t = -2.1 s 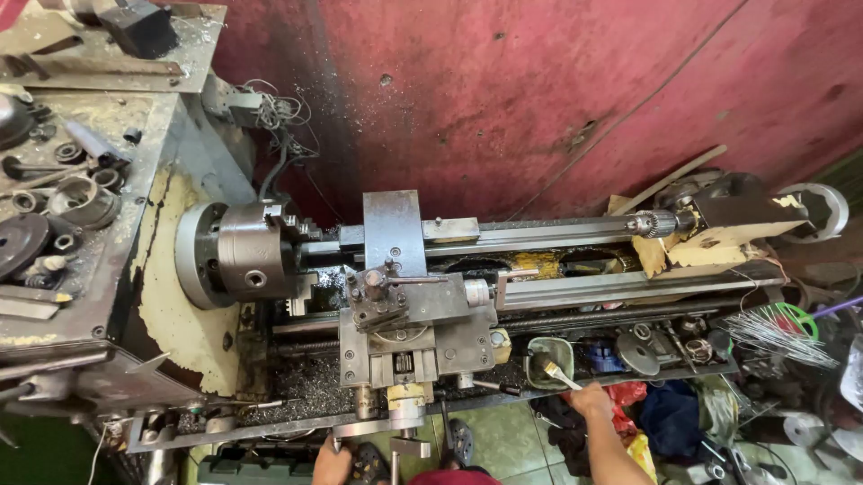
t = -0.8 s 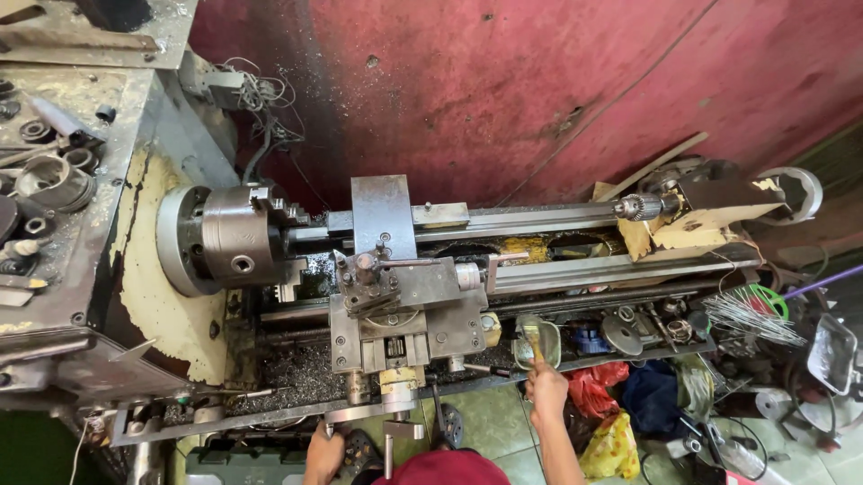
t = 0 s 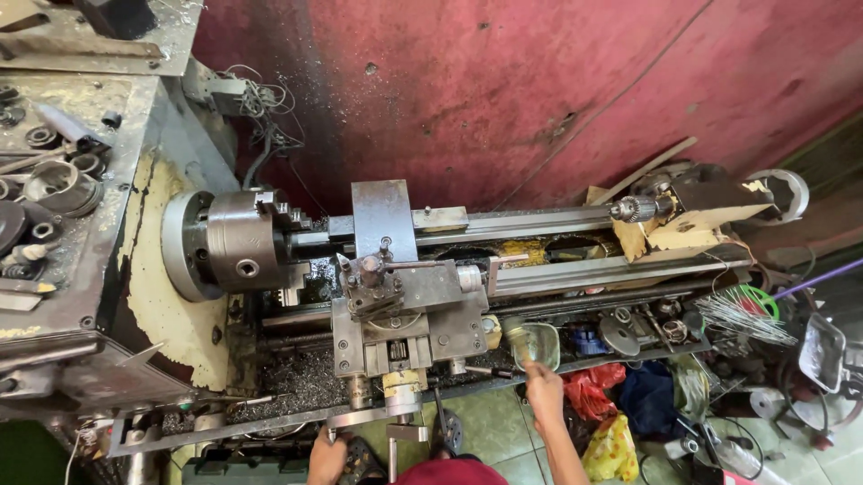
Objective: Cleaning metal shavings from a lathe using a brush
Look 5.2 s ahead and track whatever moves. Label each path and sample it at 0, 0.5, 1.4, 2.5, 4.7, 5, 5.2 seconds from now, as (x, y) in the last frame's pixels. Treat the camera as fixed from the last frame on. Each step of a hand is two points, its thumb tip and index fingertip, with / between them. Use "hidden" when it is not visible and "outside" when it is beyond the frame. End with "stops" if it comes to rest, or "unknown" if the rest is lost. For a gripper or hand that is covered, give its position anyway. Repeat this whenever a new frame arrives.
paintbrush with red-tipped handle: (525, 353) (519, 355) (560, 340) (382, 205) (431, 228) (442, 231) (426, 237)
right hand: (527, 366)/(522, 360) (527, 366)/(528, 363) (569, 358)/(559, 359) (391, 188)/(391, 199) (436, 225)/(440, 231) (444, 225)/(449, 237) (435, 228)/(437, 246)

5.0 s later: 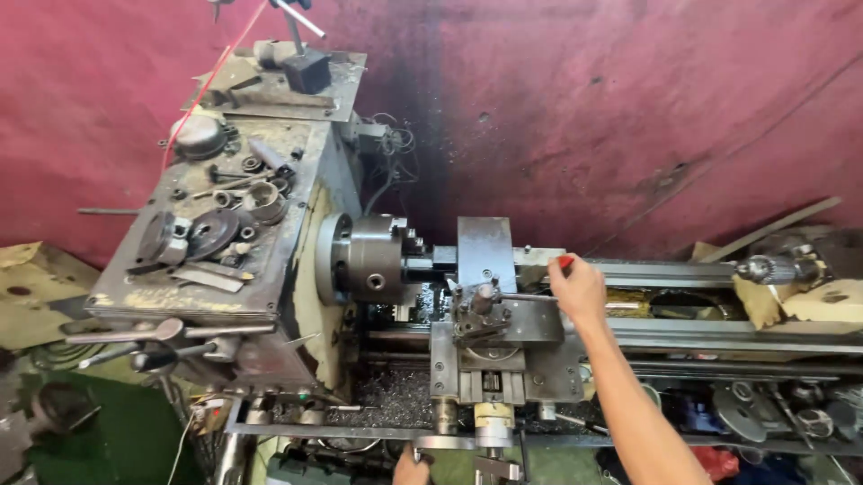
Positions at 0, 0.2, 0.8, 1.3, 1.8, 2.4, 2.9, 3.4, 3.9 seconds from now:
paintbrush with red-tipped handle: (547, 268) (531, 272) (538, 271) (545, 270) (546, 264) (520, 262) (524, 258) (529, 255) (530, 249)
left hand: (430, 461)/(419, 445) (436, 457)/(421, 437) (427, 450)/(417, 440) (426, 455)/(419, 442) (426, 456)/(418, 442) (421, 453)/(419, 441) (431, 454)/(420, 427) (428, 454)/(419, 441) (427, 457)/(416, 445)
right hand: (550, 263)/(553, 275) (541, 264)/(540, 282) (544, 265)/(549, 276) (548, 263)/(549, 273) (547, 257)/(550, 268) (527, 254)/(525, 265) (530, 247)/(534, 255) (536, 243)/(538, 254) (537, 239)/(540, 252)

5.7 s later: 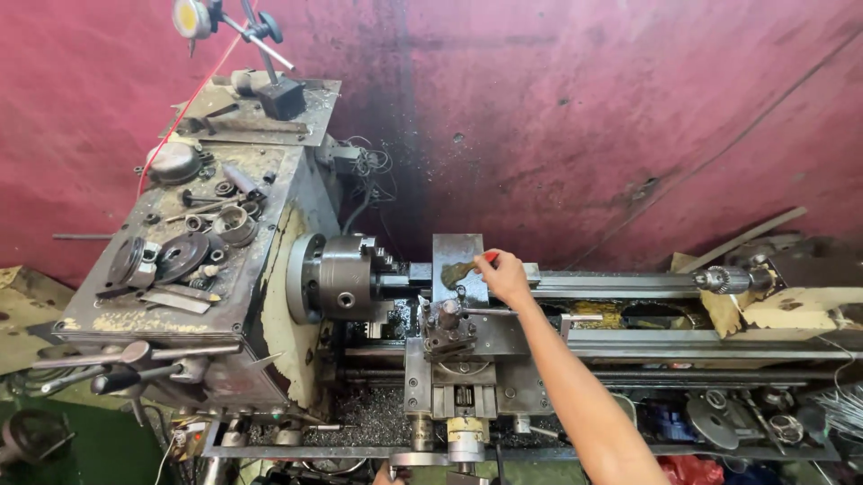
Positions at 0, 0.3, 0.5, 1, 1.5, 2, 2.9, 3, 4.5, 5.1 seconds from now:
paintbrush with red-tipped handle: (469, 265) (494, 248) (475, 265) (463, 263) (461, 253) (458, 252) (472, 237) (456, 248) (480, 218) (467, 220)
right hand: (478, 255)/(480, 260) (500, 242)/(501, 246) (486, 252)/(485, 260) (468, 254)/(472, 259) (468, 244)/(472, 247) (464, 244)/(467, 250) (480, 233)/(480, 239) (462, 239)/(464, 246) (485, 210)/(487, 216) (475, 213)/(476, 222)

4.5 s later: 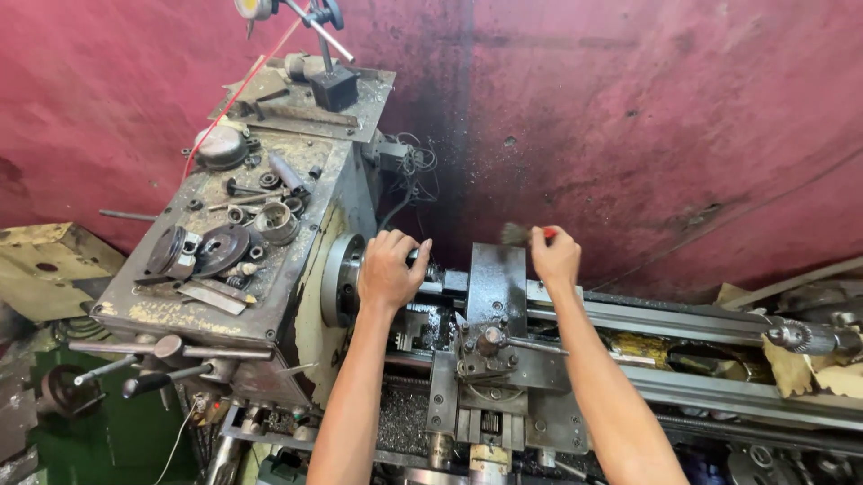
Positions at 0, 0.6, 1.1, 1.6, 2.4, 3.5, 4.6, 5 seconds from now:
paintbrush with red-tipped handle: (529, 236) (515, 236) (519, 233) (506, 236) (503, 233) (548, 242) (513, 268) (500, 266)
right hand: (536, 228)/(537, 234) (524, 230)/(524, 238) (529, 229)/(527, 232) (513, 234)/(512, 234) (512, 239)/(512, 235) (548, 243)/(547, 242) (526, 266)/(523, 263) (513, 268)/(513, 266)

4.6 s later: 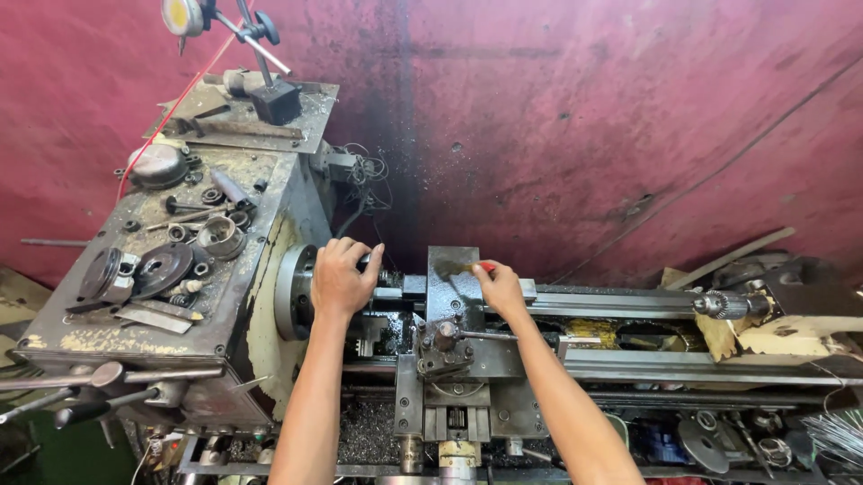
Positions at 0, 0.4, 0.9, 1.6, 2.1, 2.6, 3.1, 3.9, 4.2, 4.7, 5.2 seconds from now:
paintbrush with red-tipped handle: (467, 268) (455, 267) (469, 264) (494, 269) (500, 271) (495, 271) (514, 273) (465, 299) (505, 281) (491, 296) (475, 306)
right hand: (479, 265)/(476, 263) (466, 267)/(467, 266) (478, 263)/(479, 264) (500, 268)/(499, 266) (506, 269)/(505, 271) (503, 272)/(502, 271) (516, 278)/(517, 276) (477, 293)/(476, 296) (509, 282)/(510, 283) (498, 298)/(496, 295) (485, 305)/(483, 304)

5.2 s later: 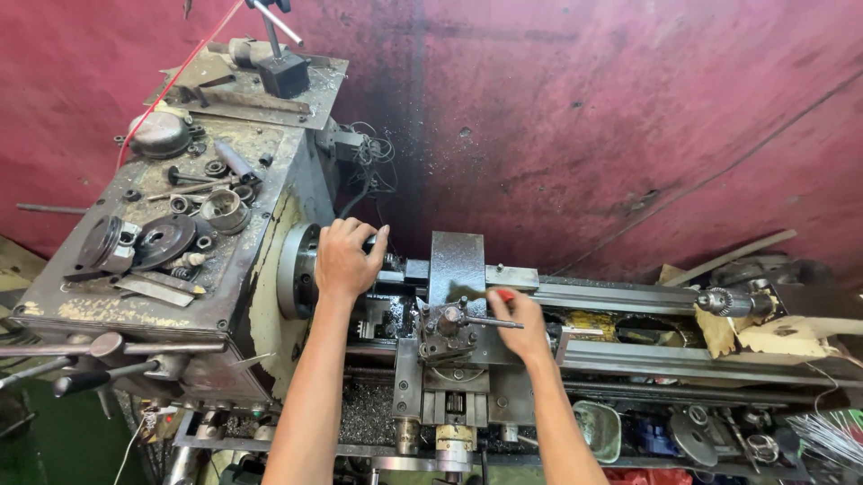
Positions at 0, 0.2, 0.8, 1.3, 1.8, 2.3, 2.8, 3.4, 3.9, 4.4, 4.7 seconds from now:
paintbrush with red-tipped handle: (483, 294) (487, 296) (525, 289) (526, 294) (523, 297) (527, 303) (519, 316) (530, 319) (517, 323) (515, 332) (531, 334)
right hand: (493, 293)/(490, 292) (499, 294)/(498, 296) (530, 290)/(531, 294) (531, 296)/(530, 300) (527, 298)/(525, 297) (536, 309)/(531, 306) (530, 320)/(523, 318) (542, 326)/(537, 324) (527, 330)/(522, 326) (528, 338)/(523, 334) (544, 342)/(537, 333)

